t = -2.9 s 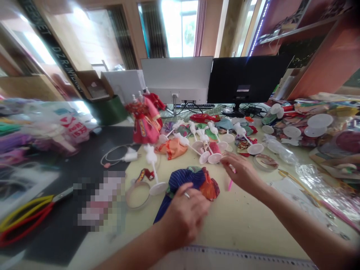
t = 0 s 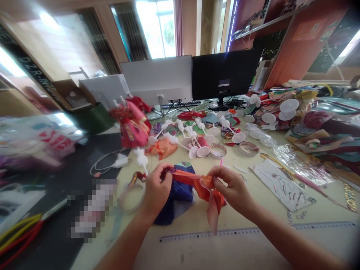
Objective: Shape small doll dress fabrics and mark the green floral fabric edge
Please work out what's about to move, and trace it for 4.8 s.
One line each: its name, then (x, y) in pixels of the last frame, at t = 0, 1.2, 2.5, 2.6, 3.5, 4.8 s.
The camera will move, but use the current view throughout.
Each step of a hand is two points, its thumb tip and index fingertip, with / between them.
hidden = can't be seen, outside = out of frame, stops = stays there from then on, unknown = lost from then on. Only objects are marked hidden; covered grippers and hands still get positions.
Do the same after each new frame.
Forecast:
orange doll top with purple cuffs: (206, 189) (186, 209) (174, 204) (178, 201) (212, 227) (191, 245)
left hand: (170, 172)/(173, 167) (129, 223)/(165, 195) (91, 215)/(139, 194) (87, 211)/(137, 192) (209, 228)/(207, 218) (185, 227)/(193, 234)
right hand: (215, 180)/(209, 179) (208, 183)/(206, 188) (218, 202)/(210, 205) (220, 201)/(220, 209) (212, 194)/(212, 209) (210, 239)/(205, 241)

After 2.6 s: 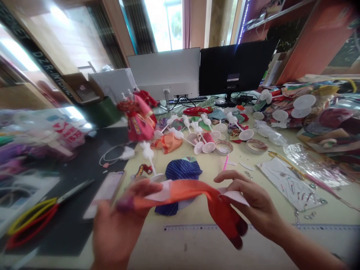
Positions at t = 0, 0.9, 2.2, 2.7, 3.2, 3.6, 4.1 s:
orange doll top with purple cuffs: (186, 191) (218, 218) (198, 234) (193, 230) (193, 249) (198, 215) (182, 188)
left hand: (101, 194)/(145, 182) (215, 219)/(212, 211) (191, 217)/(199, 224) (178, 200)/(182, 207) (169, 193)/(171, 193) (203, 227)/(185, 183) (164, 165)/(166, 159)
right hand: (227, 195)/(226, 203) (218, 187)/(217, 202) (216, 230)/(210, 232) (214, 238)/(210, 246) (211, 214)/(215, 221) (192, 182)/(194, 185) (202, 162)/(198, 157)

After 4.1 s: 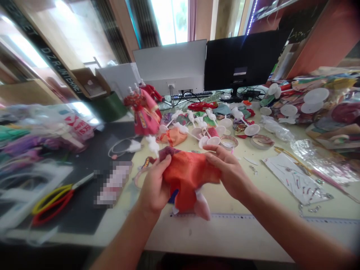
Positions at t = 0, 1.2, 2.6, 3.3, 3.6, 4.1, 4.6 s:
orange doll top with purple cuffs: (188, 176) (186, 178) (205, 197) (186, 186) (107, 175) (138, 185) (153, 194)
left hand: (171, 155)/(172, 150) (154, 152)/(150, 144) (203, 193)/(201, 183) (173, 164)/(175, 167) (80, 136)/(88, 133) (123, 154)/(127, 152) (154, 182)/(153, 169)
right hand: (208, 152)/(204, 149) (206, 187)/(207, 191) (208, 190)/(209, 196) (213, 186)/(209, 187) (213, 188)/(209, 191) (210, 188)/(208, 193) (207, 189)/(205, 194)

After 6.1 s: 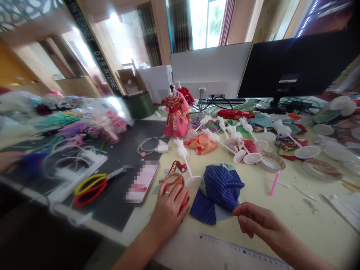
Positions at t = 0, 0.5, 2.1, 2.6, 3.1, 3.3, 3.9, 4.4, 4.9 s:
orange doll top with purple cuffs: (179, 189) (173, 186) (169, 193) stops
blue striped doll skirt: (219, 190) (215, 191) (257, 207) (218, 209) (222, 207) (225, 212) (221, 221) (213, 217) (214, 218)
green floral fabric: hidden hidden (236, 201) (234, 198) (248, 210) (253, 220) (251, 226) (262, 225) (256, 215)
dark purple fabric piece with lavender backing: hidden hidden hidden hidden hidden hidden (238, 225) (250, 222) (250, 222)
left hand: (186, 201)/(188, 190) (178, 198)/(186, 193) (232, 228)/(231, 215) (221, 208)/(225, 212) (212, 198)/(215, 183) (219, 207)/(219, 190) (216, 198)/(220, 199) (213, 185)/(213, 190) (215, 185)/(214, 191)
right hand: (238, 214)/(232, 219) (218, 200)/(218, 182) unknown

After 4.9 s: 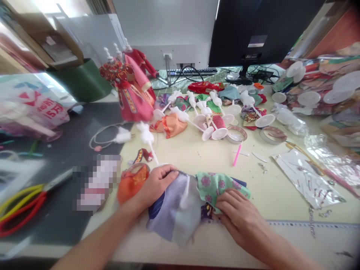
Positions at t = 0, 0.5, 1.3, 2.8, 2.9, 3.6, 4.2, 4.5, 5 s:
blue striped doll skirt: (178, 206) (187, 218) (175, 206) stops
green floral fabric: (218, 191) (227, 192) (223, 194) stops
dark purple fabric piece with lavender backing: (208, 212) (208, 212) (226, 230) (260, 218) (264, 217) (267, 216) (248, 248) (247, 244) (246, 250)
gold patterned band with dark border: hidden hidden (212, 210) (240, 185) (245, 184) (246, 192) (224, 226) (225, 222) (224, 228)
small orange patterned strip with white tab: hidden (215, 204) (206, 209) (206, 205) (202, 203) (202, 200) (206, 203) stops
left hand: (180, 171)/(180, 177) (186, 181)/(188, 168) (209, 201)/(206, 209) (202, 196)/(201, 207) (199, 194)/(199, 204) (193, 199)/(187, 180) (216, 218)/(220, 216) (211, 217)/(216, 217) (216, 222)/(220, 229)
right hand: (219, 212)/(215, 213) (238, 185)/(232, 197) (230, 218)/(226, 193) (258, 192)/(249, 179) (264, 192)/(253, 179) (262, 196)/(253, 181) (235, 225)/(225, 212) (233, 220)/(226, 209) (233, 222)/(226, 214)

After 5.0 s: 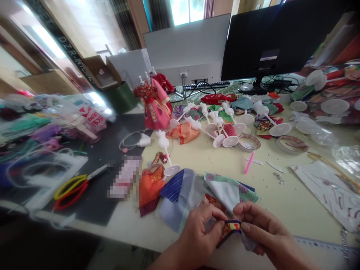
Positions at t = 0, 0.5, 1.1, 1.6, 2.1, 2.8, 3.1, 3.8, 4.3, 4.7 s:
dark purple fabric piece with lavender backing: (247, 238) (241, 227) (265, 210) (260, 223) (262, 219) (259, 220) (257, 220) (255, 219) (256, 218) (249, 218)
gold patterned band with dark border: (232, 227) (217, 215) (191, 196) (201, 206) (190, 184) (191, 196) (187, 193) (125, 157) (161, 157) (161, 157)
small orange patterned strip with white tab: (213, 201) (213, 201) (213, 201) (213, 201) (213, 201) (189, 196) (185, 190) (124, 155) (157, 160) (157, 160)
left hand: (224, 220)/(228, 228) (213, 207)/(211, 211) (192, 188)/(190, 189) (201, 193)/(206, 192) (193, 192)/(198, 196) (188, 180)/(194, 187) (184, 179)/(187, 186) (124, 149)/(122, 149) (145, 150)/(148, 144) (193, 190)/(197, 180)
right hand: (239, 221)/(234, 215) (242, 213)/(237, 209) (269, 202)/(264, 198) (257, 216)/(249, 194) (264, 204)/(252, 204) (261, 207)/(250, 207) (259, 207)/(249, 207) (258, 209)/(247, 206) (260, 209)/(248, 206) (246, 203)/(243, 213)

